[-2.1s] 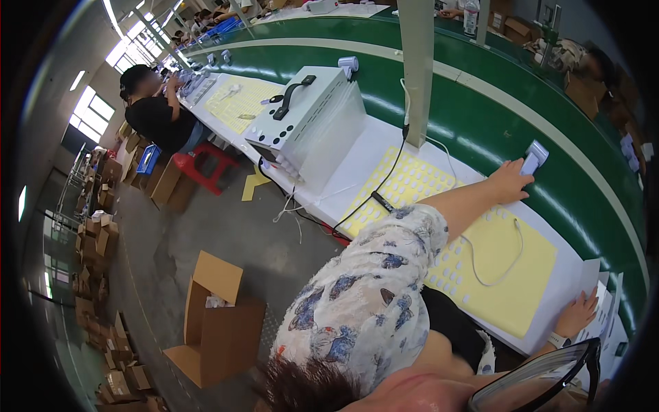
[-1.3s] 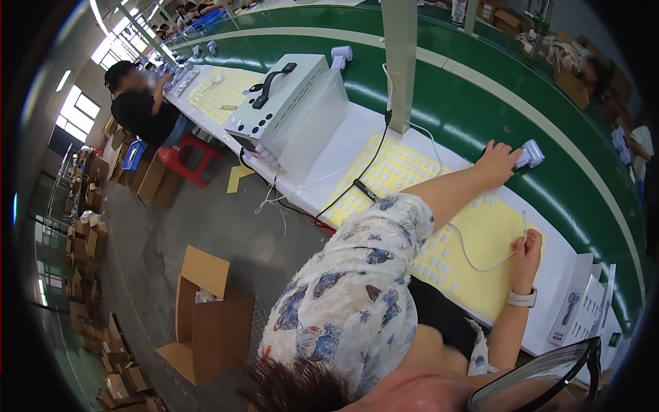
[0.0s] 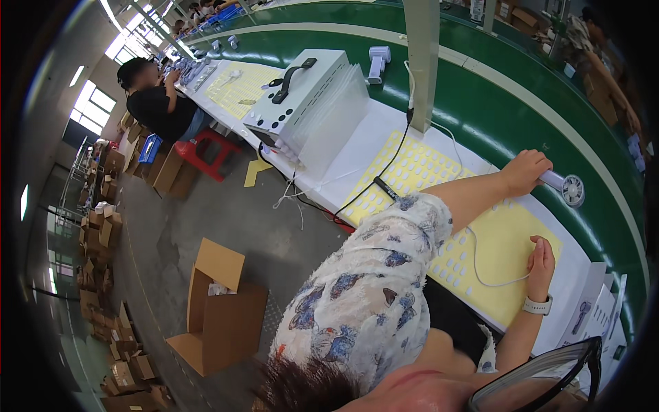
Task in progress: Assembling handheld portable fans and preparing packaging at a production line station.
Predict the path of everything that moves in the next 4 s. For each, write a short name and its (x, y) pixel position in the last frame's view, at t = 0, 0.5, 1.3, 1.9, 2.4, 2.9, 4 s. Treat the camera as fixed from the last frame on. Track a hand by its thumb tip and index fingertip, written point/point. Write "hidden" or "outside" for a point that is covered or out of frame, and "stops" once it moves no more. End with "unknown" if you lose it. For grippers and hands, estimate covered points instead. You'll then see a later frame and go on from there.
lavender handheld fan: (561, 185) (559, 176) (558, 178) (559, 176) (559, 174) (558, 171) (510, 108)
white USB charging cable: (475, 263) (473, 264) (472, 264) (471, 265) (471, 266) (469, 265) (460, 251)
left hand: (540, 184)/(549, 170) (538, 180)/(546, 165) (537, 180)/(545, 167) (538, 180)/(545, 165) (538, 179)/(545, 164) (538, 178)/(543, 161) (519, 113)/(514, 117)

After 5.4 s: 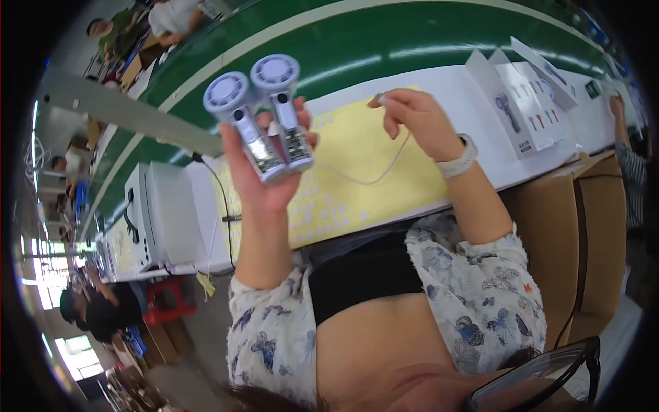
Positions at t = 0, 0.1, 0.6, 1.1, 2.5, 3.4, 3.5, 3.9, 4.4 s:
lavender handheld fan: (283, 106) (301, 112) (321, 103) (333, 106) (329, 110) (336, 106) (376, 121) (423, 128) (417, 132)
lavender handheld fan: (243, 122) (265, 122) (291, 124) (305, 138) (294, 156) (299, 137) (341, 151) (341, 128) (352, 132)
white USB charging cable: (345, 177) (339, 192) (329, 232) (327, 235) (334, 229) (307, 175) stops
left hand: (218, 125)/(263, 114) (235, 126)/(283, 113) (265, 136)/(311, 121) (315, 155)/(330, 115) (290, 173)/(328, 142) (311, 141)/(322, 104) (360, 169)/(363, 121) (370, 157)/(359, 128) (359, 145)/(369, 127)
right hand: (384, 104)/(371, 112) (385, 114)/(371, 128) (349, 194)/(343, 209) (367, 186)/(358, 205) (375, 176)/(370, 197) (398, 145)/(395, 132) (396, 145)/(391, 123) (410, 152)/(395, 139) (422, 141)/(405, 129)

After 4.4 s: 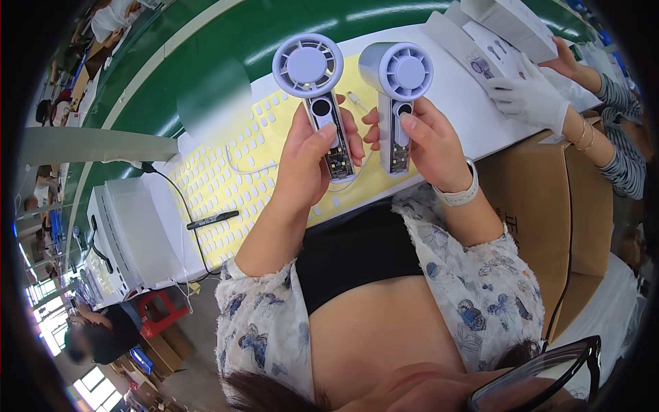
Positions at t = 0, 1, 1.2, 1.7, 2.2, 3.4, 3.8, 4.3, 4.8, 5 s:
lavender handheld fan: (398, 101) (391, 107) (390, 108) (401, 112) (396, 102) (397, 102) (399, 105) (397, 112) (418, 110) (414, 110)
lavender handheld fan: (319, 102) (325, 105) (326, 106) (331, 112) (319, 105) (332, 102) (333, 104) (319, 125) (354, 114) (354, 113)
left hand: (330, 124)/(340, 98) (337, 126)/(340, 94) (338, 127)/(341, 95) (347, 130)/(348, 99) (342, 141)/(336, 96) (348, 135)/(347, 109) (349, 136)/(344, 104) (353, 160)/(333, 110) (352, 143)/(354, 109) (346, 133)/(361, 106)
right hand: (406, 112)/(384, 97) (395, 127)/(382, 96) (394, 128)/(382, 97) (401, 134)/(388, 98) (395, 132)/(386, 93) (399, 128)/(384, 95) (397, 134)/(390, 95) (400, 141)/(382, 98) (438, 116)/(399, 103) (441, 107)/(399, 100)

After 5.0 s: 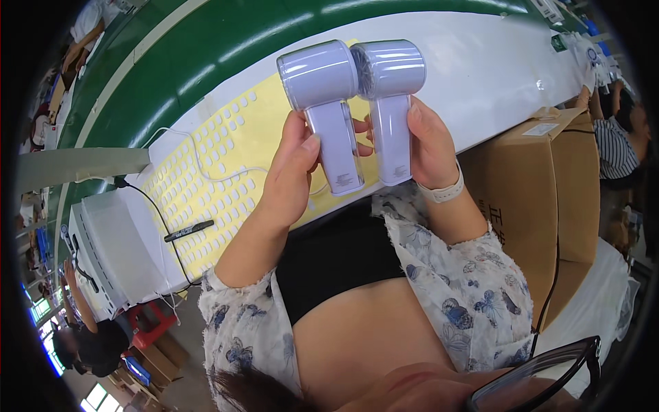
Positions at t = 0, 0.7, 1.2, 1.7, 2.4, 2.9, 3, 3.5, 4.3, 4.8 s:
lavender handheld fan: (391, 103) (388, 100) (405, 159) (371, 139) (366, 135) (362, 130) (362, 129) (367, 124) (352, 122) (343, 115)
lavender handheld fan: (326, 109) (328, 105) (323, 146) (311, 143) (307, 140) (309, 136) (310, 136) (315, 138) (311, 140) (302, 137)
left hand: (318, 131)/(335, 101) (331, 133)/(325, 99) (359, 176)/(305, 91) (328, 142)/(292, 80) (289, 104)/(308, 101) (297, 103)/(312, 101) (298, 104)/(311, 100) (301, 109)/(312, 101) (273, 113)/(321, 100) (274, 114)/(308, 100)
right hand: (420, 100)/(376, 94) (405, 107)/(373, 92) (415, 222)/(368, 119) (395, 153)/(391, 63) (360, 131)/(377, 76) (345, 130)/(379, 73) (343, 131)/(379, 73) (349, 125)/(381, 69) (351, 95)/(347, 75) (360, 91)/(351, 73)

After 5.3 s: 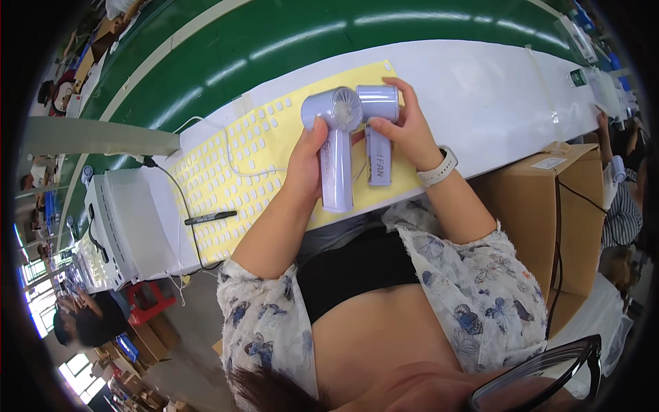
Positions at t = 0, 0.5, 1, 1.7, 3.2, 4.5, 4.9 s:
lavender handheld fan: (379, 128) (380, 123) (417, 112) (556, 243) (400, 100) (580, 95) (580, 95)
lavender handheld fan: (334, 140) (337, 135) (316, 164) (186, 288) (375, 94) (568, 88) (568, 88)
white USB charging cable: (273, 169) (273, 169) (273, 169) (273, 169) (273, 169) (320, 171) (326, 175)
left hand: (310, 111)/(342, 106) (314, 107)/(348, 119) (339, 161)/(267, 116) (195, 348)/(139, 291) (355, 151)/(329, 97) (366, 250)/(376, 203) (357, 243)/(376, 214)
right hand: (379, 115)/(381, 83) (375, 110)/(381, 85) (402, 115)/(427, 69) (546, 236)/(561, 147) (388, 116)/(405, 41) (385, 102)/(402, 105) (414, 77)/(424, 99)

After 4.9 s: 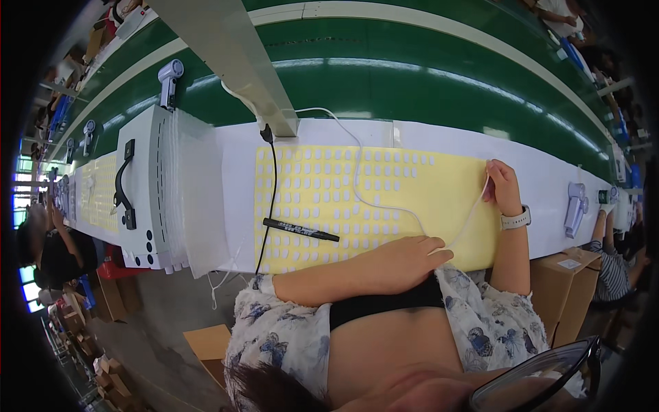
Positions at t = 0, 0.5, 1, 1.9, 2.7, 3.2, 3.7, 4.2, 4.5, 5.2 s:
white USB charging cable: (408, 212) (424, 201) stops
left hand: (427, 273)/(449, 255) (428, 277)/(455, 264) (409, 266)/(431, 250) (411, 245)/(422, 233) (414, 253)/(428, 235) (420, 250)/(433, 228) (422, 250)/(438, 228) (413, 221)/(422, 206) (404, 200)/(410, 186) (374, 242)/(397, 230)
right hand: (488, 163)/(488, 181) (495, 152)/(491, 169) (491, 241)/(488, 249) (434, 265)/(427, 265) (466, 309)/(461, 307) (452, 286)/(448, 284) (456, 258)/(454, 255) (457, 222)/(459, 214) (449, 227)/(456, 214) (444, 232)/(450, 217)

